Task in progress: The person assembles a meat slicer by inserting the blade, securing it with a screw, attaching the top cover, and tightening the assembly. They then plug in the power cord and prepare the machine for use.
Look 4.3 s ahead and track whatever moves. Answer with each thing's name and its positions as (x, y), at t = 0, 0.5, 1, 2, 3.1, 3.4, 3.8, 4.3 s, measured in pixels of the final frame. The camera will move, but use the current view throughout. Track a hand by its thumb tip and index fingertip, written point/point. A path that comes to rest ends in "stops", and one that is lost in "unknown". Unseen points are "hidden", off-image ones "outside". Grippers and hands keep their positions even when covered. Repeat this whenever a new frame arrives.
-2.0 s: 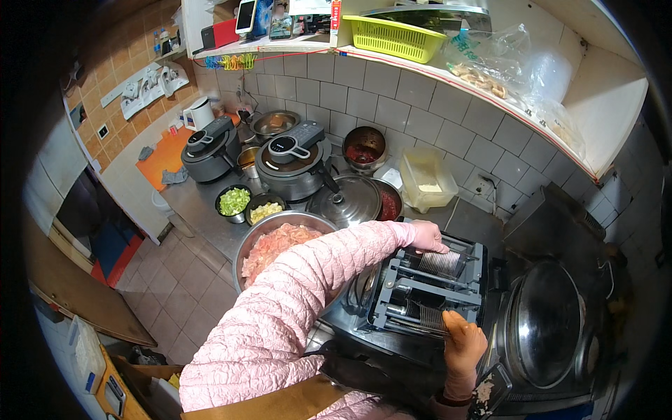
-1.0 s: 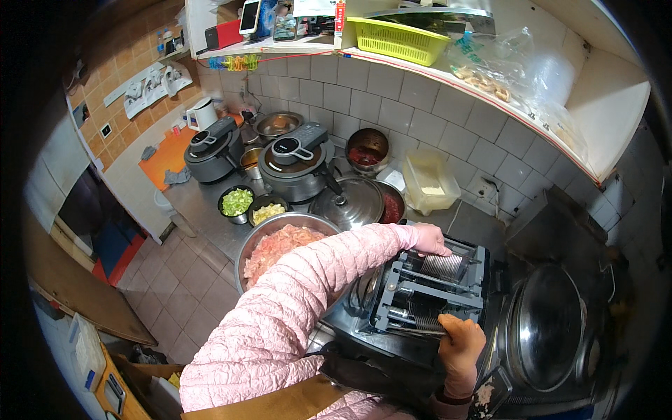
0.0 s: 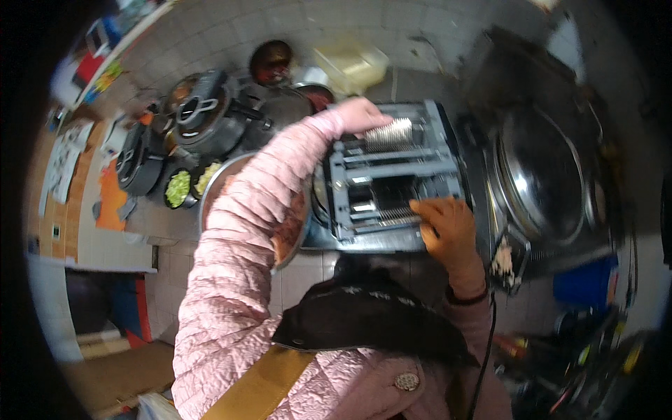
metal slicer comb on a rod: (388, 132) (385, 136) (386, 135) (385, 133) (390, 106) (397, 134) (397, 142) (397, 155)
left hand: (393, 123)/(376, 132) (388, 121)/(371, 132) (389, 124)/(367, 136) (389, 118)/(356, 133) (383, 90)/(377, 98) (393, 127)/(378, 119) (393, 134)/(376, 135) (391, 150)/(378, 152)
right hand: (424, 220)/(416, 205) (399, 230)/(412, 212) (395, 220)/(414, 205) (391, 221)/(412, 202) (393, 222)/(414, 203) (391, 223)/(414, 203) (393, 223)/(414, 204) (407, 224)/(411, 209)

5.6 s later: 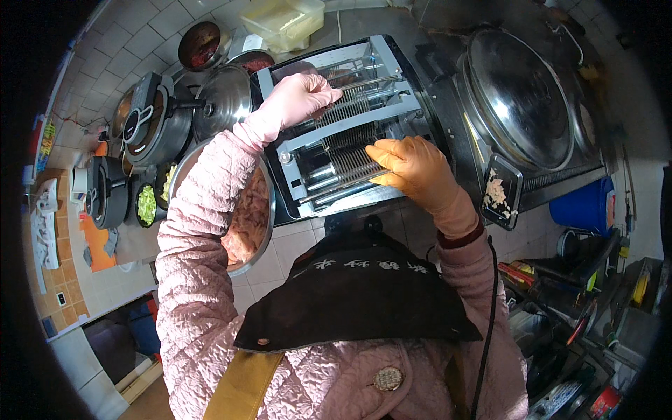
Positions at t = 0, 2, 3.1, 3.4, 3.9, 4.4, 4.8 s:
metal slicer comb on a rod: (345, 103) (345, 87) (348, 95) (349, 100) (353, 105) stops
left hand: (338, 95)/(330, 103) (322, 84)/(324, 88) (332, 94)/(332, 97) (335, 102)/(333, 106) (334, 109)/(342, 98) (339, 119)/(351, 102) (336, 119)/(351, 105)
right hand: (377, 176)/(371, 148) (374, 190)/(376, 162) (370, 186)/(378, 160) (372, 186)/(375, 161) (363, 174)/(369, 152) (369, 170)/(372, 156) (382, 155)/(383, 149)

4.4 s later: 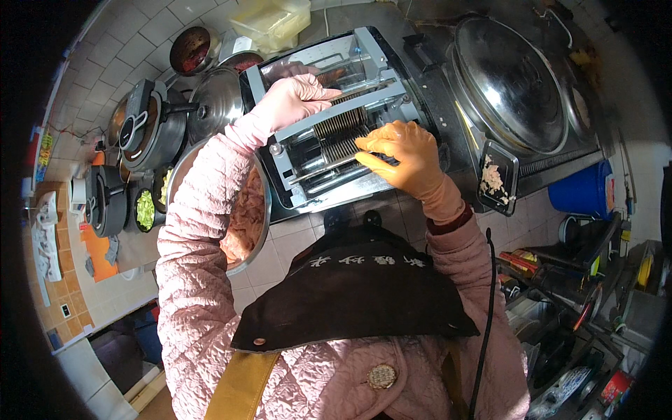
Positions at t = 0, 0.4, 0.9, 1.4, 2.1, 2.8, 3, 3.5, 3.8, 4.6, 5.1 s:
left hand: (329, 111)/(339, 94) (325, 111)/(340, 96) (322, 112)/(337, 95) (319, 120)/(339, 94) (297, 104)/(311, 82) (271, 142)/(274, 122) (266, 141)/(271, 123) (272, 138)/(276, 119) (293, 118)/(297, 95) (307, 120)/(304, 104) (304, 120)/(297, 108)
right hand: (360, 158)/(363, 144) (373, 142)/(372, 136) (378, 151)/(373, 142) (370, 144)/(382, 144) (374, 140)/(386, 145) (399, 148)/(397, 134) (393, 139)/(394, 126) (387, 133)/(392, 126) (391, 128)/(392, 122) stops

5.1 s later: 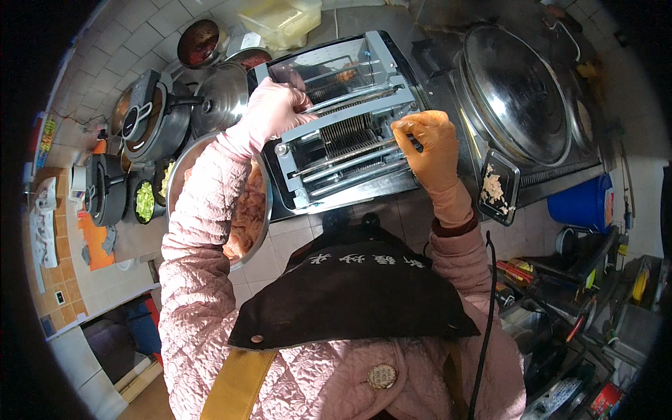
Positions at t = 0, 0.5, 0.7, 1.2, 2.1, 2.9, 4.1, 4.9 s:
left hand: (309, 120)/(304, 108) (317, 134)/(323, 110) (308, 108)/(315, 87) (319, 165)/(317, 151) (321, 180)/(325, 165) (320, 148)/(305, 145) (326, 148)/(304, 145) (321, 141)/(302, 144)
right hand: (399, 130)/(398, 128) (400, 128)/(404, 129) (414, 121)/(412, 113) (413, 137)/(402, 129) (412, 145)/(400, 137) (408, 138)/(400, 132) stops

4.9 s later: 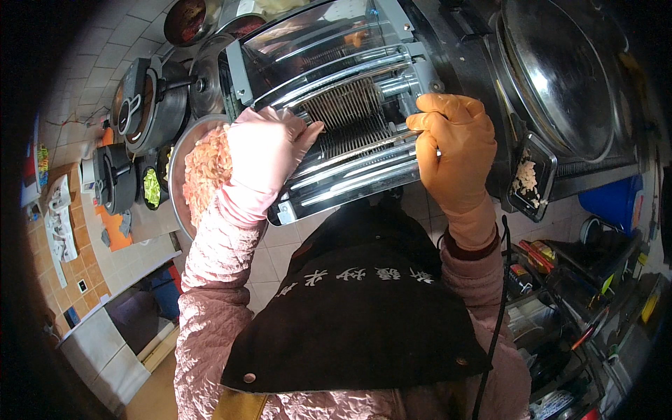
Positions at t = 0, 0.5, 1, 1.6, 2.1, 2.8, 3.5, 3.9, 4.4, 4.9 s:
left hand: (318, 128)/(294, 132) (318, 134)/(294, 132) (313, 121)/(297, 123) (313, 120)/(298, 119) (295, 242)/(286, 243) (277, 241)/(269, 222) (287, 129)/(280, 130) (291, 126)/(280, 125) (290, 132)/(290, 120) (292, 133)/(288, 113)
right hand: (424, 129)/(419, 121) (423, 129)/(418, 121) (428, 127)/(417, 122) (422, 127)/(417, 122) (429, 125)/(418, 117) (476, 106)/(478, 79) (434, 101)/(456, 67) (431, 101)/(449, 69) (432, 99)/(438, 74) (429, 97)/(437, 75)

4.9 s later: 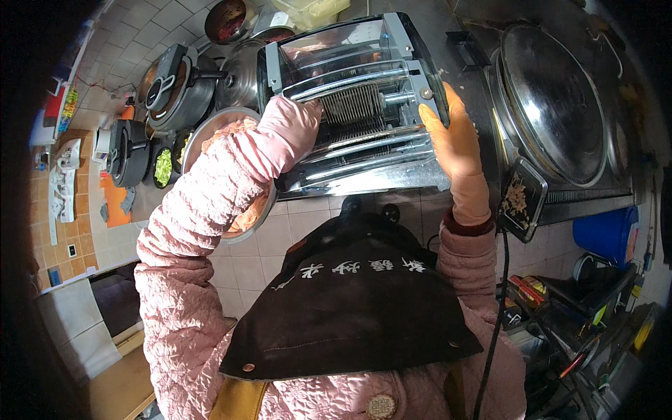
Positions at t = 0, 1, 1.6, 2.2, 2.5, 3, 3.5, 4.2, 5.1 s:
meat slicer machine: (351, 105) (355, 107) (358, 117) (350, 115) (356, 125) (352, 127) (352, 114) (329, 113) (318, 107)
gray cleaning cloth: hidden hidden hidden hidden hidden hidden hidden (490, 159) (443, 156)
left hand: (306, 129)/(305, 112) (271, 280)/(270, 267) (252, 198)/(238, 170) (271, 176)/(251, 145) (258, 180)/(245, 159) (252, 182)/(237, 167) (268, 149)/(239, 129) (257, 133)/(241, 109) (248, 132)/(239, 108)
right hand: (424, 107)/(432, 91) (432, 112)/(448, 88) (461, 123)/(464, 102) (468, 129)/(474, 114) (460, 128)/(461, 105) (457, 130)/(457, 98) (452, 130)/(439, 100) (515, 141)/(509, 124) (445, 155)/(449, 143)

